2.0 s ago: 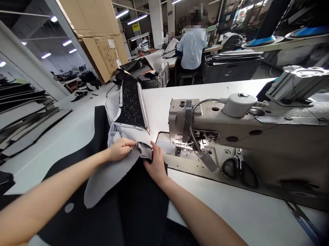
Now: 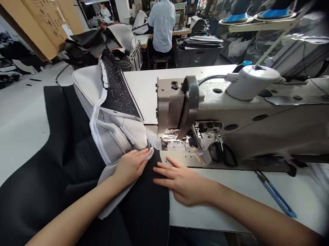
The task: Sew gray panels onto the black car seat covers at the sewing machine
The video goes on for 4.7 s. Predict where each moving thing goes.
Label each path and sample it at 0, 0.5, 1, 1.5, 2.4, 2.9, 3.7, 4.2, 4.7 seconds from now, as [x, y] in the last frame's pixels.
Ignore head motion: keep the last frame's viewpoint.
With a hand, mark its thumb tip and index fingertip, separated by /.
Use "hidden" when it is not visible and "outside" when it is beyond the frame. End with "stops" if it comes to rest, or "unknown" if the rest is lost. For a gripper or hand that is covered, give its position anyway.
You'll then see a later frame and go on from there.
gray-backed car seat cover: [116, 123] [131, 114] [132, 115] [132, 114] [131, 115] [132, 114] [133, 114] [135, 114] [137, 117]
black leather cover panel: [87, 181] [96, 171] [100, 173] [99, 172] [100, 172] [97, 177] [101, 171] [102, 160] [106, 157]
left hand: [145, 158]/[152, 151] [158, 153]/[161, 151] [161, 153]/[162, 152] [162, 151]/[163, 153] [163, 151]/[163, 153] [163, 152]/[163, 152] [163, 158]/[165, 151] [150, 170]/[163, 152] [157, 167]/[163, 151]
right hand: [169, 184]/[153, 178] [161, 172]/[152, 166] [171, 170]/[162, 166] [173, 167]/[164, 164] [173, 167]/[163, 162] [172, 168]/[163, 163] [175, 186]/[163, 178] [145, 204]/[139, 194] [140, 216]/[141, 196]

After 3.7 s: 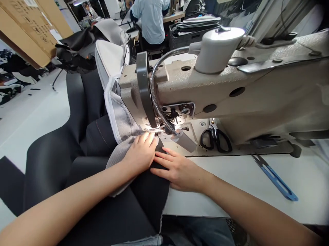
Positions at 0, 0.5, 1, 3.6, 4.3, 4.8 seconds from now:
gray-backed car seat cover: [117, 109] [119, 110] [121, 112] [87, 123] [87, 124] [91, 122]
black leather cover panel: [87, 167] [88, 157] [93, 154] [124, 195] [115, 207] [121, 199]
left hand: [153, 151]/[155, 144] [139, 163]/[154, 145] [146, 160]/[154, 144] outside [150, 154]/[151, 146] [150, 152]/[153, 147]
right hand: [164, 177]/[152, 171] [136, 197]/[131, 187] [131, 208]/[134, 189] unknown

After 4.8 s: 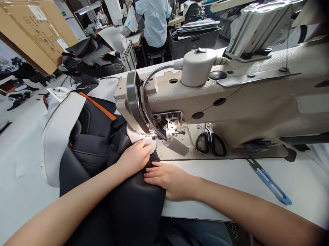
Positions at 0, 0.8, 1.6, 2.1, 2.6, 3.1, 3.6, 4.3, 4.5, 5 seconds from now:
gray-backed car seat cover: [93, 126] [93, 124] [89, 123] [88, 125] [83, 123] [71, 123] [76, 121] [91, 122] [93, 122] [92, 120]
black leather cover panel: [118, 198] [118, 192] [116, 191] [111, 202] [104, 187] [103, 188] [104, 185] [110, 185] [112, 184] [112, 188]
left hand: [147, 154]/[151, 150] [146, 145]/[148, 144] [150, 146]/[150, 148] [153, 173]/[146, 165] [134, 156]/[136, 159] [133, 157]/[136, 159] [136, 160]/[137, 161] [144, 140]/[145, 141] [143, 139]/[144, 142] [147, 145]/[151, 146]
right hand: [158, 188]/[144, 182] [159, 183]/[146, 167] [153, 168]/[143, 159] [155, 150]/[154, 143] [158, 141]/[155, 141] unknown

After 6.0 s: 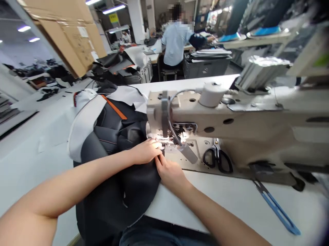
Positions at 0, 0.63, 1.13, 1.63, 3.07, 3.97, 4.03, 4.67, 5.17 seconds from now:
gray-backed car seat cover: [108, 124] [97, 132] [105, 134] [37, 179] [97, 187] [101, 173] [102, 172] [109, 181] [111, 176]
black leather cover panel: [116, 188] [117, 204] [117, 202] [122, 206] [132, 215] [143, 195] [143, 194] [151, 199] [151, 202]
right hand: [163, 167]/[156, 155] [146, 162]/[138, 150] [138, 174]/[129, 158] [141, 191]/[123, 178] [128, 217]/[128, 208] [145, 191]/[139, 181] [146, 186]/[142, 181] [153, 190]/[146, 177] [153, 192]/[145, 178]

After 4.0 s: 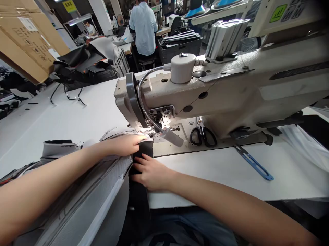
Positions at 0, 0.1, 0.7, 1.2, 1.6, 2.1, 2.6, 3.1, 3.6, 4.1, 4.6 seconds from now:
gray-backed car seat cover: [85, 184] [86, 184] [97, 190] [99, 183] [97, 187] [96, 183] [96, 179] [81, 197] [83, 195] [82, 186] [86, 181]
black leather cover panel: [140, 191] [139, 191] [147, 194] [148, 196] [147, 176] [149, 172] [147, 199] [149, 208] [147, 214] [135, 203] [139, 205]
left hand: [135, 145]/[148, 140] [135, 145]/[150, 140] [135, 151]/[149, 143] [145, 152]/[149, 146] [145, 153]/[153, 143] unknown
right hand: [140, 187]/[133, 180] [140, 182]/[136, 179] [147, 184]/[139, 174] [148, 186]/[138, 175] [142, 201]/[138, 196] [149, 208]/[146, 197] [149, 181]/[148, 185] [146, 177]/[140, 172] outside outside [149, 209]/[136, 205]

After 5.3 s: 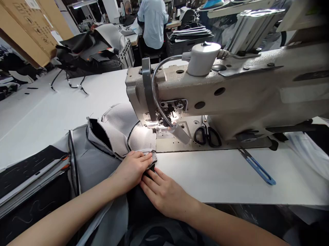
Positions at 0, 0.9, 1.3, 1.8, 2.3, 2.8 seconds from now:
gray-backed car seat cover: [93, 164] [98, 147] stops
black leather cover panel: [140, 202] [152, 180] stops
left hand: [145, 165]/[153, 159] [146, 145]/[153, 143] [146, 144]/[154, 143] [145, 143]/[153, 141] stops
right hand: [149, 192]/[139, 183] [160, 161]/[149, 156] [167, 150]/[157, 147] [164, 143]/[157, 143] [161, 141]/[154, 134] [160, 138]/[155, 135]

